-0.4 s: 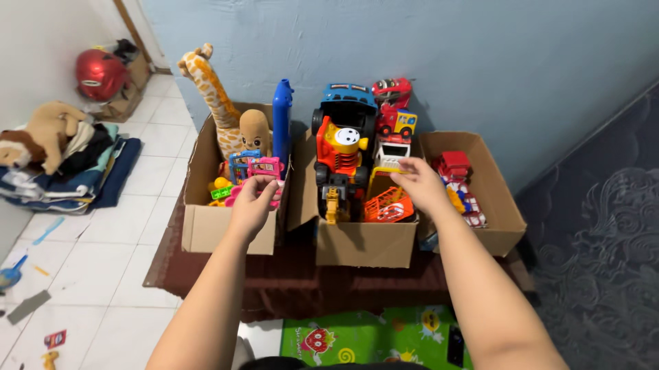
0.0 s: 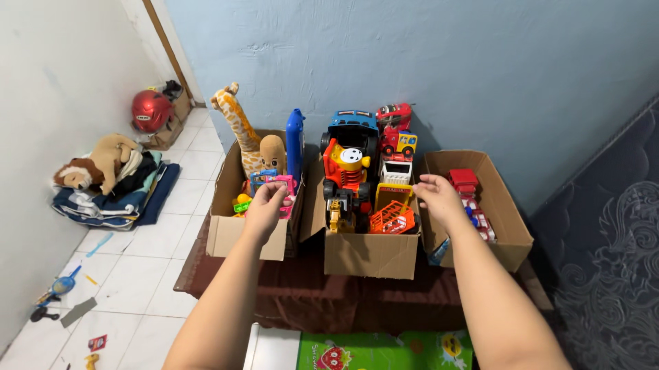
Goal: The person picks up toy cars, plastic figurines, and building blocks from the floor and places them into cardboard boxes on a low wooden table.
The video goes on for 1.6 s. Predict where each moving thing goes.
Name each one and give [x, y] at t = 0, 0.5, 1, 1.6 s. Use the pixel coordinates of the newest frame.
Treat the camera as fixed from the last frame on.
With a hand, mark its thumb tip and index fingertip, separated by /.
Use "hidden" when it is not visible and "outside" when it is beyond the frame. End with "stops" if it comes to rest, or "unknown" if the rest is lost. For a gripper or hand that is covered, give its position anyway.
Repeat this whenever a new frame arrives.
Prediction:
left hand: [285, 191]/[285, 190] [276, 184]/[278, 185] [277, 179]/[280, 180] [278, 179]/[280, 179]

